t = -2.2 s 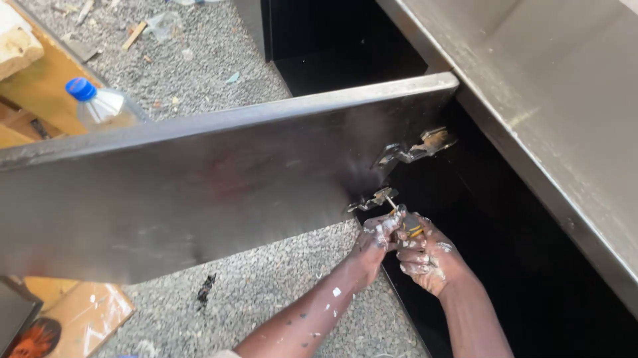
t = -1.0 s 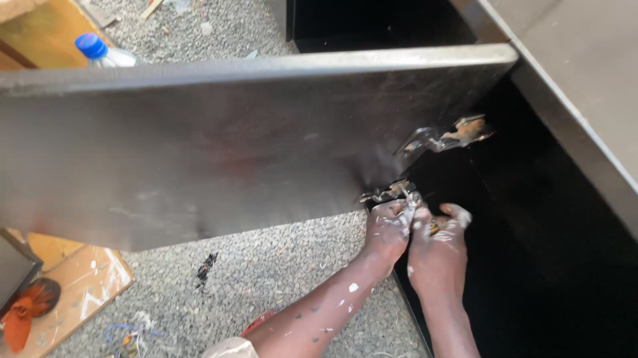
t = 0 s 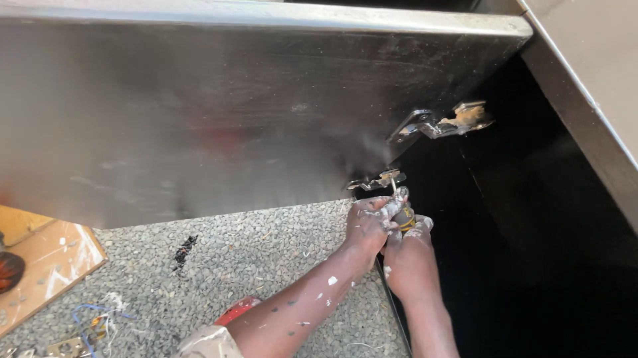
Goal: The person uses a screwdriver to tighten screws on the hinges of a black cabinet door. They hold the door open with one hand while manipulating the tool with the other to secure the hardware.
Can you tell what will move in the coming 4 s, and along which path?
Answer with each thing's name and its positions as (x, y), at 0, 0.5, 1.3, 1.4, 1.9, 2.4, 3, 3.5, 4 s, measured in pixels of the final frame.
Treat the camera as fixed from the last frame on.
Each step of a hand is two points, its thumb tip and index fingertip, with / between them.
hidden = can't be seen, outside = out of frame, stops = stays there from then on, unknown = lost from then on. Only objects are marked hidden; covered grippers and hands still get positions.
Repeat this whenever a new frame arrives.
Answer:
left hand: (405, 201)/(406, 203) (413, 200)/(403, 221) (418, 213)/(412, 219) (412, 217)/(406, 222) (411, 219)/(412, 213) (389, 225)/(393, 207) (412, 213)/(406, 220) (395, 212)/(400, 219) (384, 206)/(399, 234)
right hand: (395, 237)/(386, 222) (411, 218)/(402, 231) (420, 222)/(415, 224) (429, 213)/(397, 230) (434, 213)/(439, 225) (430, 225)/(403, 229) (409, 218)/(414, 214) (401, 226)/(408, 210) (405, 224)/(408, 221)

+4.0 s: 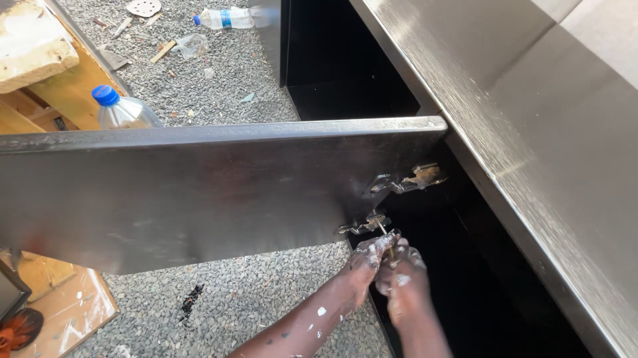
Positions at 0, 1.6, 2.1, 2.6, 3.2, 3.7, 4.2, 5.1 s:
stubby grey and yellow screwdriver: (392, 245) (439, 316) (393, 301) (405, 308) (424, 273) (450, 250) (444, 229) (445, 239)
left hand: (372, 243)/(389, 268) (399, 280)/(405, 273) (368, 269)/(379, 267) (381, 268)/(384, 264) (395, 227)/(400, 218) (417, 201)/(420, 194) (416, 220)/(421, 224) (453, 237)/(443, 255)
right hand: (391, 259)/(393, 256) (436, 320)/(444, 320) (395, 307)/(398, 292) (398, 307)/(405, 293) (410, 268)/(429, 259) (441, 251)/(455, 238) (457, 238)/(446, 246) (480, 242)/(438, 254)

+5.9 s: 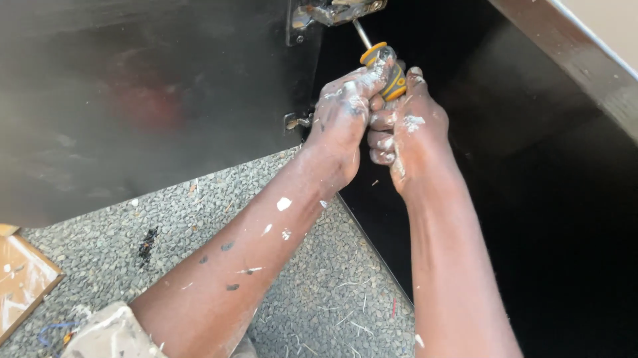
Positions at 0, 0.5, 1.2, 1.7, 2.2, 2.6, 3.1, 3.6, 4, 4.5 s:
stubby grey and yellow screwdriver: (386, 70) (398, 62) (381, 63) (383, 68) (385, 59) (384, 62) (391, 47) (378, 55) (375, 52) (380, 53)
left hand: (380, 59)/(385, 75) (384, 39)/(396, 65) (379, 45)/(386, 65) (379, 46)/(374, 73) (360, 56)/(383, 44) (365, 52)/(371, 41) (376, 45)/(390, 37) (369, 50)/(378, 36) (360, 56)/(364, 47) (371, 41)/(379, 44)
right hand: (422, 66)/(394, 107) (397, 74)/(402, 66) (380, 85)/(389, 62) (421, 48)/(388, 81) (380, 56)/(384, 59) (394, 45)/(372, 77) (393, 44)/(392, 58) (362, 69)/(384, 40) (387, 38)/(369, 69) (368, 60)/(390, 45)

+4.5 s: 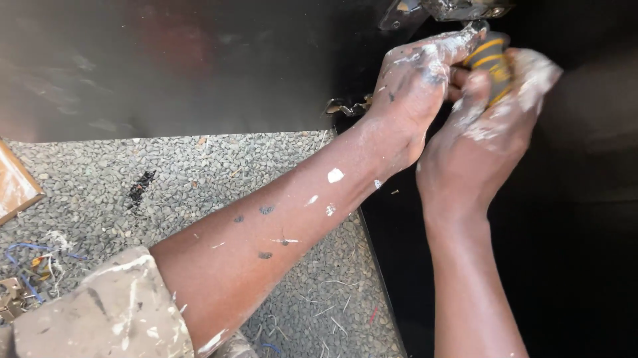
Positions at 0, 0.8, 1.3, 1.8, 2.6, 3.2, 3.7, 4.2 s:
stubby grey and yellow screwdriver: (489, 66) (488, 79) (485, 73) (493, 66) (497, 65) (501, 69) (512, 61) (486, 153)
left hand: (476, 45)/(484, 51) (478, 48)/(482, 49) (471, 53)/(478, 63) (479, 51)/(489, 56) (491, 65)/(489, 73) (491, 68)/(491, 82) (518, 26)/(482, 70) (396, 153)/(402, 152)
right hand: (492, 75)/(510, 61) (469, 80)/(493, 82) (512, 63)/(478, 99) (517, 63)/(484, 92) (516, 50)/(487, 77) (496, 81)/(520, 57) (532, 35)/(522, 60) (522, 146)/(483, 155)

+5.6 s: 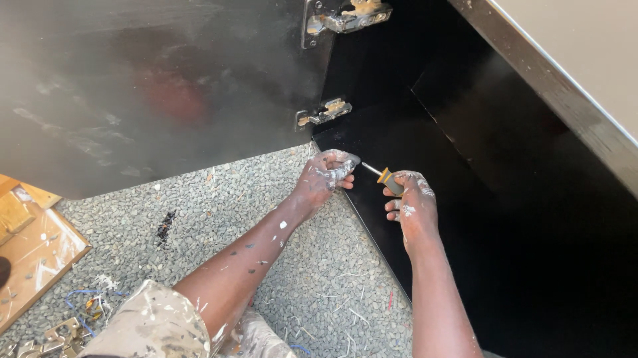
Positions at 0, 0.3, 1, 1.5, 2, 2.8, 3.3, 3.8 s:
stubby grey and yellow screwdriver: (390, 181) (384, 177) (377, 185) (366, 184) (364, 172) (346, 149) (348, 144) (341, 142)
small silver screw: (360, 162) (357, 159) (353, 171) (342, 179) (339, 159) hidden hidden hidden
left hand: (353, 165)/(351, 158) (357, 166)/(357, 163) (348, 171)/(349, 169) (335, 179)/(337, 170) (332, 157)/(335, 153) (328, 135)/(333, 129) (332, 128)/(335, 128) (332, 130)/(329, 128)
right hand: (398, 178)/(392, 179) (392, 175)/(385, 177) (387, 177)/(373, 189) (373, 180)/(367, 180) (369, 171)/(365, 169) (340, 147)/(350, 154) (343, 141)/(350, 144) (347, 136)/(341, 145)

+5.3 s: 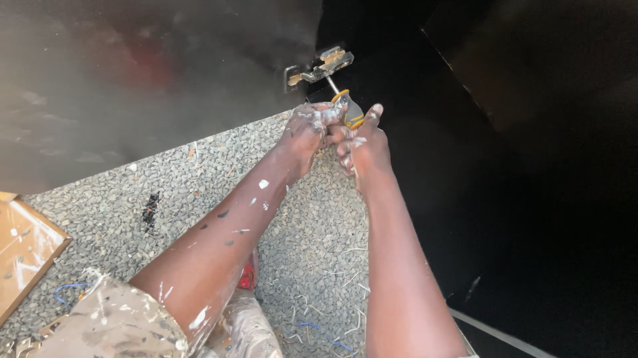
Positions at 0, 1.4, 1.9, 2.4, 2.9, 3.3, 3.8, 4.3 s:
stubby grey and yellow screwdriver: (348, 108) (346, 102) (347, 104) (343, 94) (335, 102) (343, 96) (335, 103) (340, 112)
left hand: (343, 113)/(343, 116) (324, 111)/(334, 116) (338, 90)/(344, 96) (311, 94)/(320, 93) (291, 186)/(292, 190) (332, 95)/(341, 97) (339, 95)/(338, 86) (326, 88)/(328, 88)
right hand: (375, 107)/(334, 136) (349, 115)/(360, 104) (372, 95)/(357, 113) (338, 110)/(359, 85) (340, 98)/(334, 106) (356, 81)/(350, 101) (330, 112)/(349, 103) (344, 97)/(341, 106)

